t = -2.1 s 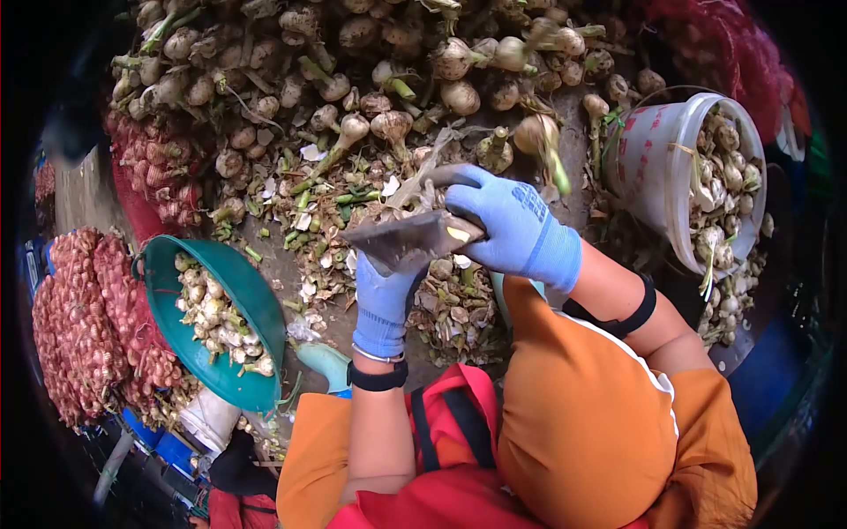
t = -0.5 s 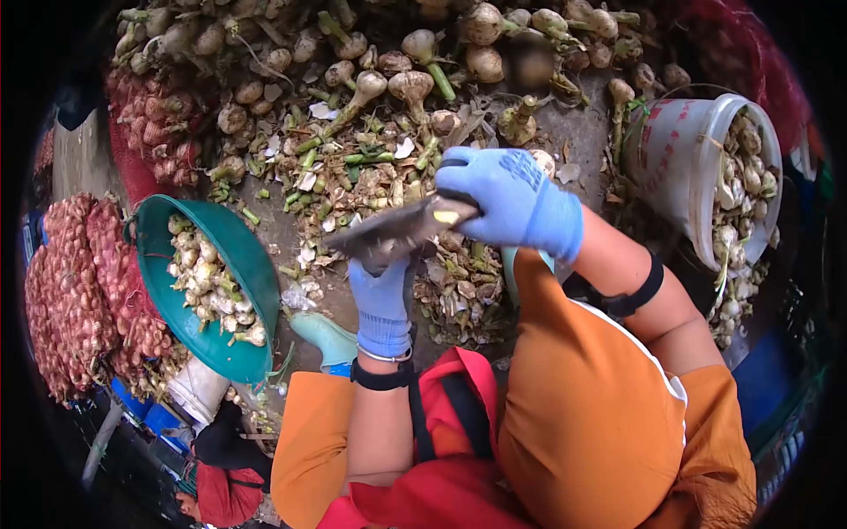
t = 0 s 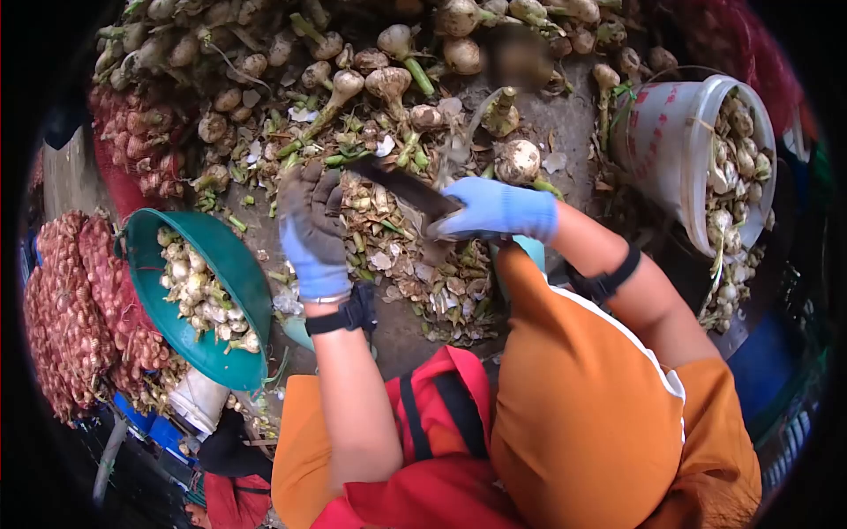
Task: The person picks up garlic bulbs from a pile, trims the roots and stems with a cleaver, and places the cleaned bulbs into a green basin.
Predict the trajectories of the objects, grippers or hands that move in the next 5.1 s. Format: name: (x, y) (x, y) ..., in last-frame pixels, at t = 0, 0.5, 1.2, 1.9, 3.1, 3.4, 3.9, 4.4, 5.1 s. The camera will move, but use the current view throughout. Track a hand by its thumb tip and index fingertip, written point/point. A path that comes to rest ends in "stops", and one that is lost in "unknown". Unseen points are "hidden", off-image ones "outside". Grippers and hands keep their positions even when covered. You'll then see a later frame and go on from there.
steel cleaver: (401, 186) (541, 121) (511, 132) (488, 140) (422, 263) (493, 141) (413, 272) (528, 98) (457, 189)
garlic bulb: (517, 160) (443, 130) (477, 225) hidden hidden hidden hidden hidden hidden
garlic bulb: hidden hidden hidden hidden (418, 214) (427, 251) (416, 225) (395, 247) hidden
garlic bulb with thick stem: (499, 116) (499, 116) (499, 116) (499, 116) (499, 116) (499, 116) (499, 116) (499, 116) (393, 200)
clear plastic strip: (457, 145) (450, 215) stops
left hand: (295, 186)/(298, 164) (439, 156)/(422, 118) (483, 238)/(436, 190) (366, 209)/(387, 186) (466, 251)/(388, 190) (465, 280)/(401, 204) (423, 258)/(417, 215) (384, 269)/(351, 225) (419, 221)/(381, 185)
right hand: (444, 231)/(448, 220) (513, 167)/(516, 150) (501, 159)/(501, 153) (539, 150)/(538, 129) (490, 222)/(475, 192) (495, 166)/(496, 152) (491, 219)/(488, 194) (530, 151)/(531, 135) (470, 227)/(473, 200)

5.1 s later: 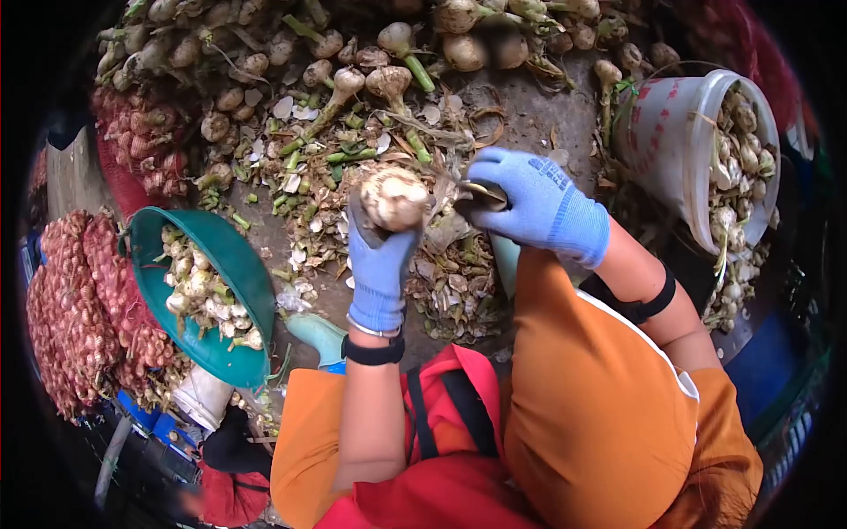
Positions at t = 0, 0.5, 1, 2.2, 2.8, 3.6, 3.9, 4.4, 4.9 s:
steel cleaver: (457, 185) (406, 233) (395, 186) (379, 222) (382, 238) (391, 111) (364, 133) (385, 253) (425, 104)
garlic bulb with thick stem: (393, 197) (392, 208) (397, 229) (383, 194) (373, 213) (189, 340) hidden hidden hidden
garlic bulb with green stem: (394, 37) (394, 37) (394, 37) (394, 37) (394, 37) (394, 37) (412, 82) (389, 199) (422, 202)
left hand: (419, 218)/(381, 182) (434, 245)/(373, 200) (395, 225)/(372, 197) (406, 224)/(380, 183) (407, 251)/(383, 219) (200, 275)/(210, 237) (338, 183)/(368, 164) (419, 229)/(383, 192) (436, 242)/(393, 193)
right hand: (470, 223)/(472, 196) (466, 187)/(463, 166) (455, 183)/(452, 170) (440, 200)/(437, 172) (442, 194)/(437, 178) (430, 121)/(421, 106) (411, 149)/(414, 136) (449, 217)/(438, 190) (443, 168)/(449, 173)

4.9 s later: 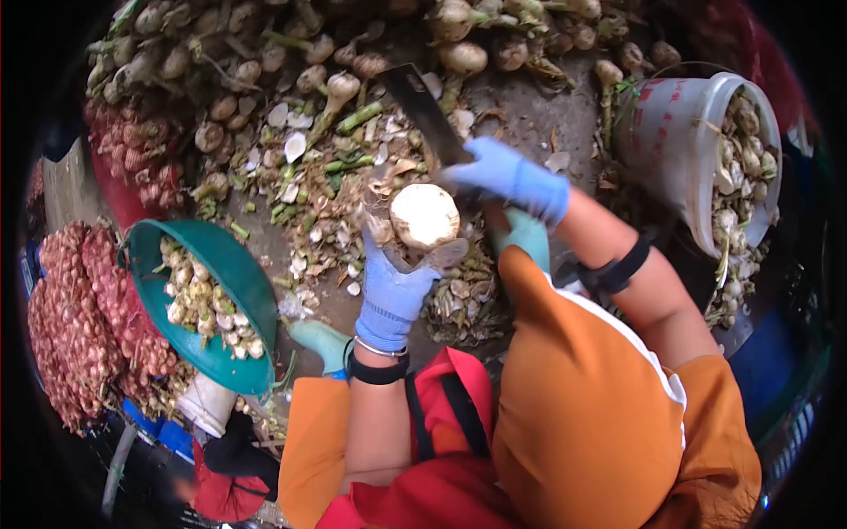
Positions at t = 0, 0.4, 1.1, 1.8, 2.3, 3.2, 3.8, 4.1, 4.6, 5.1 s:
steel cleaver: (423, 112) (429, 126) (392, 256) (413, 138) (453, 137) (493, 119) (442, 204) (416, 272) (440, 115) (450, 129)
garlic bulb with green stem: (423, 216) (231, 311) hidden hidden hidden hidden hidden hidden hidden hidden
garlic bulb: (463, 58) (463, 58) (391, 201) (412, 227) (377, 257) (369, 203) hidden hidden hidden hidden
garlic bulb: (451, 20) (451, 20) (451, 20) (451, 20) (451, 20) (483, 97) (421, 194) (409, 209) (444, 216) (223, 311)
left hand: (438, 254)/(394, 204) (215, 296)/(231, 239) (418, 239)/(391, 198) (423, 259)/(405, 213) (395, 274)/(357, 227) (332, 223)/(344, 187) (449, 228)/(409, 186) (473, 247)/(383, 175) (474, 266)/(384, 188) (225, 280)/(234, 247)
right hand: (444, 178)/(450, 182) (460, 141)/(459, 131) (460, 219)/(447, 190) (444, 204)/(441, 191) (507, 170)/(506, 153) (498, 135)/(500, 116) (483, 229)/(478, 194) (485, 235)/(471, 203) (461, 180)/(471, 179) (492, 170)/(495, 155)

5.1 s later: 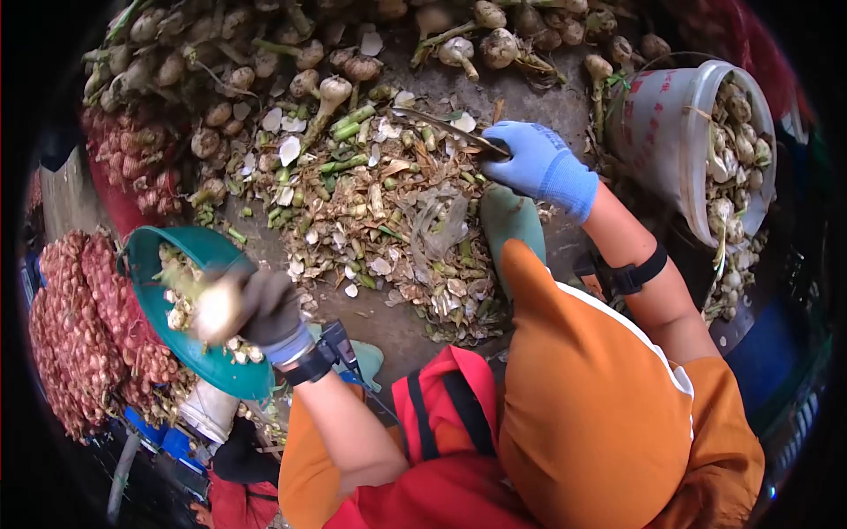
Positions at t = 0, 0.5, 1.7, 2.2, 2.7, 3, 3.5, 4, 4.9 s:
steel cleaver: (441, 127) (456, 126) (393, 193) (362, 188) (317, 133) (341, 126) (364, 232) (377, 130) (390, 211)
garlic bulb with long stem: (335, 90) (378, 113) (367, 214) (341, 219) hidden hidden hidden hidden hidden
brownish garlic bulb: (363, 67) (363, 67) (363, 67) (363, 67) (355, 79) (315, 175) (351, 196) (397, 208) hidden
white garlic bulb: (457, 52) (457, 52) (457, 52) (457, 52) (457, 52) (457, 52) (457, 52) (457, 52) (385, 182)
left hand: (221, 281)/(229, 248) (374, 129)/(364, 97) (412, 232)/(360, 195) (355, 225)/(332, 200) (266, 205)/(299, 176) (359, 198)/(339, 173) (388, 246)/(349, 203) (397, 227)/(379, 199) (411, 207)/(387, 173)
right hand: (483, 167)/(487, 152) (468, 159)/(473, 143) (439, 180)/(432, 164) (415, 178)/(416, 168) (368, 138)/(370, 125) (385, 187)/(392, 171) (430, 191)/(410, 167) (417, 194)/(426, 186) (447, 189)/(446, 165)

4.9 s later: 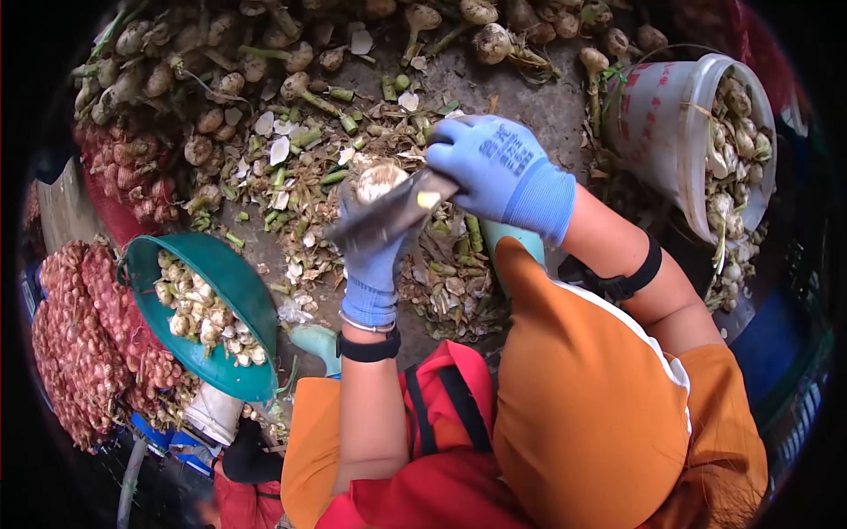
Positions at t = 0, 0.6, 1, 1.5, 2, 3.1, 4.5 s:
steel cleaver: (384, 216) (444, 155) (383, 210) (366, 216) (475, 103) (450, 86) (388, 85)
white garlic bulb: (380, 184) (376, 215) (361, 205) (398, 233) hidden hidden hidden
garlic bulb: (492, 44) (492, 44) (492, 44) (492, 44) (482, 57) (403, 219) hidden
left hand: (406, 210)/(380, 177) (405, 231)/(364, 194) (394, 229)/(364, 195) (396, 228)/(379, 197) (333, 194)/(366, 167) (401, 233)/(370, 176) (357, 187)/(380, 171)
right hand: (441, 192)/(439, 167) (448, 171)/(447, 161) (439, 174)/(435, 158) (431, 195)/(424, 177) (483, 121)/(480, 102) (457, 148)/(463, 151) (434, 87)/(436, 72)

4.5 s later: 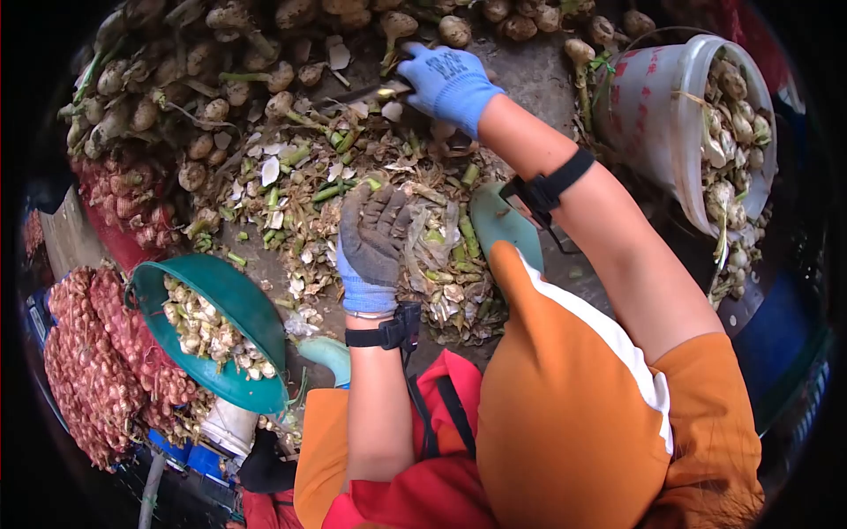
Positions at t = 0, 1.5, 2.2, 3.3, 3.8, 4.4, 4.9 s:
steel cleaver: (368, 98) (353, 100) (350, 156) (343, 183) (355, 91) (341, 247) (366, 105)
garlic bulb with long stem: (454, 30) (363, 191) hidden hidden hidden hidden hidden
garlic bulb: (398, 25) (398, 25) (340, 112) (373, 208) hidden hidden hidden
garlic bulb: hidden hidden hidden hidden (392, 19) (344, 203) (379, 214)
left hand: (346, 205)/(368, 185) (377, 196)/(344, 167) (325, 170)/(332, 149) (360, 209)/(350, 183) (269, 197)/(296, 172) (375, 221)/(319, 190) (395, 235)/(337, 190)
right hand: (415, 95)/(416, 79) (388, 177)/(385, 163) (368, 167)/(374, 150) (410, 169)/(402, 152) (385, 97)/(387, 88) (410, 204)/(391, 179) (390, 178)/(403, 176)

